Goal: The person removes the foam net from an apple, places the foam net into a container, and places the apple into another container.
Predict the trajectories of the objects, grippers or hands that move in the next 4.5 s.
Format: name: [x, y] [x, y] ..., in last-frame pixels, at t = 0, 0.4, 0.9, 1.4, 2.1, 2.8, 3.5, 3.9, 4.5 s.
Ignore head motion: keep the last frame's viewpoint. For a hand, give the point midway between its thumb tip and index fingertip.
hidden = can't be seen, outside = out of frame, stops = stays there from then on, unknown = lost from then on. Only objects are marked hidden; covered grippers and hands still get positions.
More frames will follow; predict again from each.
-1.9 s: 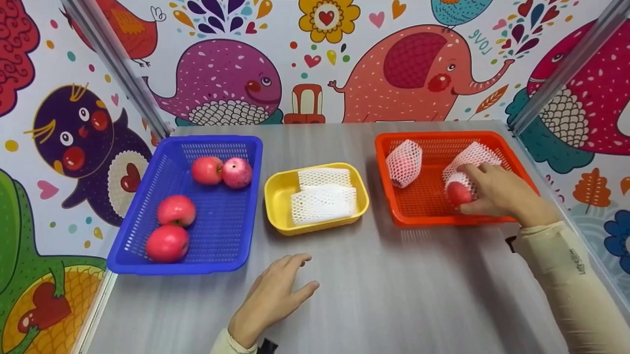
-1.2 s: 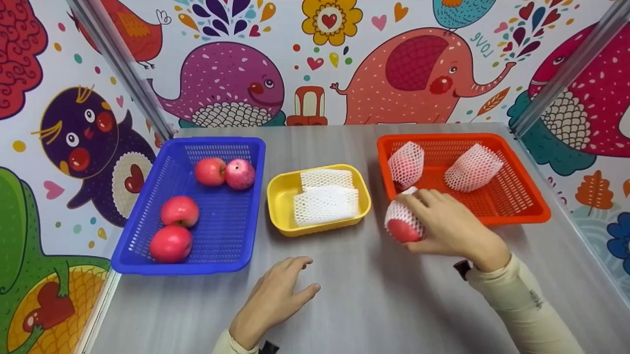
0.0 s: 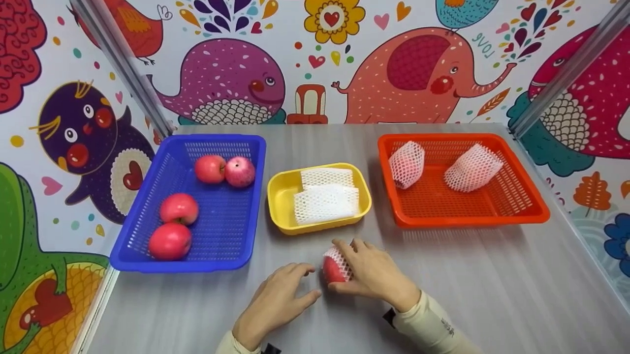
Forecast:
red-yellow apple: [336, 270] [334, 272] [332, 276] [331, 275] [321, 272] [314, 274] [305, 279] stops
white foam net: [339, 262] [337, 264] [334, 268] [335, 268] [327, 265] [334, 248] [292, 183] [284, 202] [290, 188]
left hand: [318, 286] [320, 285] [321, 284] [324, 279] [326, 275] [316, 275] [307, 282] [305, 282] [311, 283]
right hand: [332, 268] [330, 271] [333, 277] [331, 276] [323, 279] [344, 249] [304, 187] [294, 208] [329, 203]

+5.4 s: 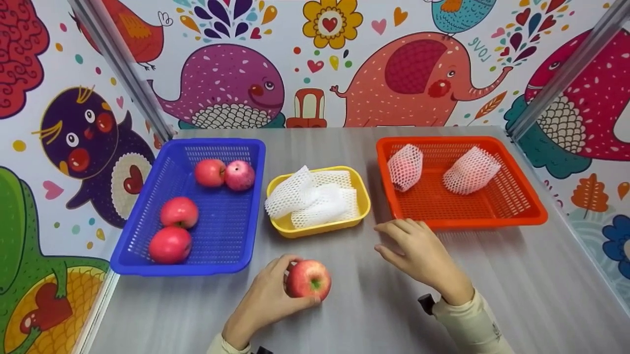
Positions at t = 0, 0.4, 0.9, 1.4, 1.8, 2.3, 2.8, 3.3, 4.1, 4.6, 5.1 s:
red-yellow apple: [309, 280] [275, 249] [205, 179] [186, 179] [190, 186] [182, 188] stops
white foam net: [406, 165] [406, 165] [406, 165] [406, 165] [406, 165] [406, 165] [406, 165] [406, 165] [406, 165] [398, 174] [402, 178]
left hand: [311, 283] [277, 253] [204, 183] [179, 177] [182, 183] [222, 202] [277, 246] [291, 267] [296, 274] stops
right hand: [375, 243] [376, 249] [379, 254] [382, 261] [381, 262] [378, 262] [377, 265] [379, 261] [410, 169] [395, 178] [406, 178]

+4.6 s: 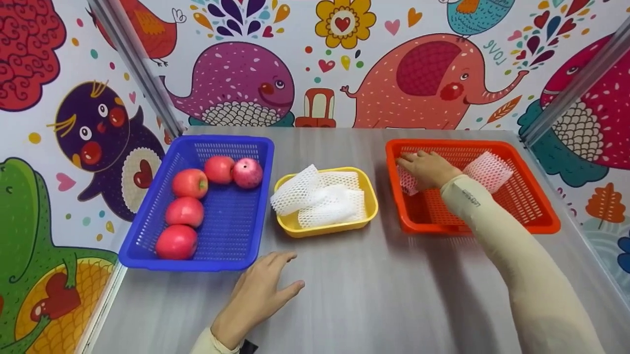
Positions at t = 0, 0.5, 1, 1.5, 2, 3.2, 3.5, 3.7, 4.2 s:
red apple: [408, 178] [412, 181] [419, 170] [400, 206] [369, 256] [345, 279] [343, 275] [341, 275] [328, 277]
white foam net: [407, 177] [410, 181] [416, 168] [396, 204] [365, 253] [341, 278] [340, 273] [337, 275] [331, 278]
left hand: [299, 275] [298, 275] [301, 276] [303, 276] [304, 278] [316, 280] [322, 278] [325, 284] [322, 285]
right hand: [404, 181] [415, 182] [420, 175] [395, 208] [362, 257] [340, 282] [338, 280] [336, 279] [330, 282]

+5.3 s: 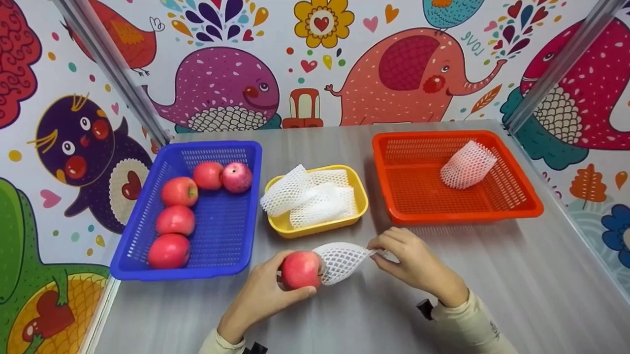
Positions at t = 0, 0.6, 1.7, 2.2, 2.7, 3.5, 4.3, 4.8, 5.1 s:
red apple: [301, 270] [298, 274] [298, 278] [302, 276] [301, 276] [276, 244] [223, 195] stops
white foam net: [342, 262] [340, 215] [326, 195] [335, 192] stops
left hand: [308, 274] [304, 278] [306, 283] [308, 282] [307, 282] [283, 249] [222, 202] [224, 199] [223, 195]
right hand: [370, 258] [370, 215] [344, 206] [361, 212] [371, 242] [375, 259] [378, 266] stops

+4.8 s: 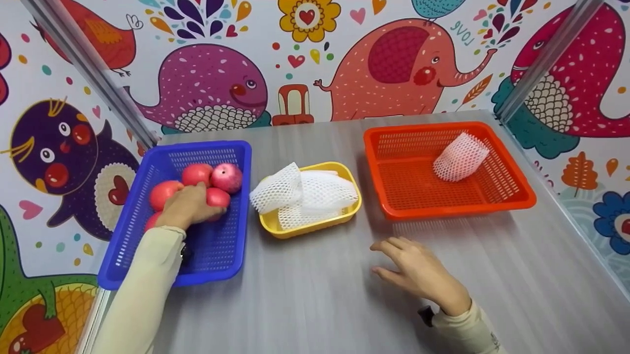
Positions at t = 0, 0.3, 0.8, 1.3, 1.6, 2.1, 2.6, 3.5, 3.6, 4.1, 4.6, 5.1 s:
pale red-yellow apple: [460, 159] [460, 159] [460, 159] [460, 159] [460, 159] [460, 159] [460, 159] [452, 163] [451, 163] [448, 161] [436, 148] [407, 179]
white foam net: [462, 156] [462, 156] [462, 156] [462, 156] [462, 156] [462, 156] [462, 156] [448, 165] [447, 165] [444, 162] [430, 148] [400, 179]
left hand: [214, 202] [212, 198] [219, 203] [252, 226] [269, 254] [282, 266] [286, 267] [289, 272] stops
right hand: [372, 265] [370, 266] [369, 267] [367, 267] [365, 266] [367, 261] [412, 195] [445, 165] [446, 167] [448, 162] [435, 152] [405, 182]

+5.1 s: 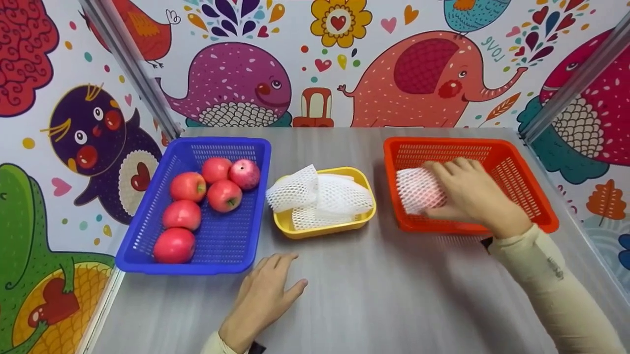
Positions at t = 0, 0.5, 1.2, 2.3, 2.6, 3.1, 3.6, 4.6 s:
pale red-yellow apple: [426, 191] [388, 239] [347, 278] [342, 275] [338, 275] [328, 276] [317, 273] [296, 280]
white foam net: [419, 190] [381, 239] [340, 277] [336, 275] [332, 274] [327, 279] [322, 278] [348, 205]
left hand: [302, 273] [303, 275] [304, 278] [317, 282] [321, 285] [325, 283] [316, 284] [301, 282]
right hand: [424, 193] [383, 241] [342, 279] [339, 278] [335, 278] [326, 280] [346, 276] [382, 208]

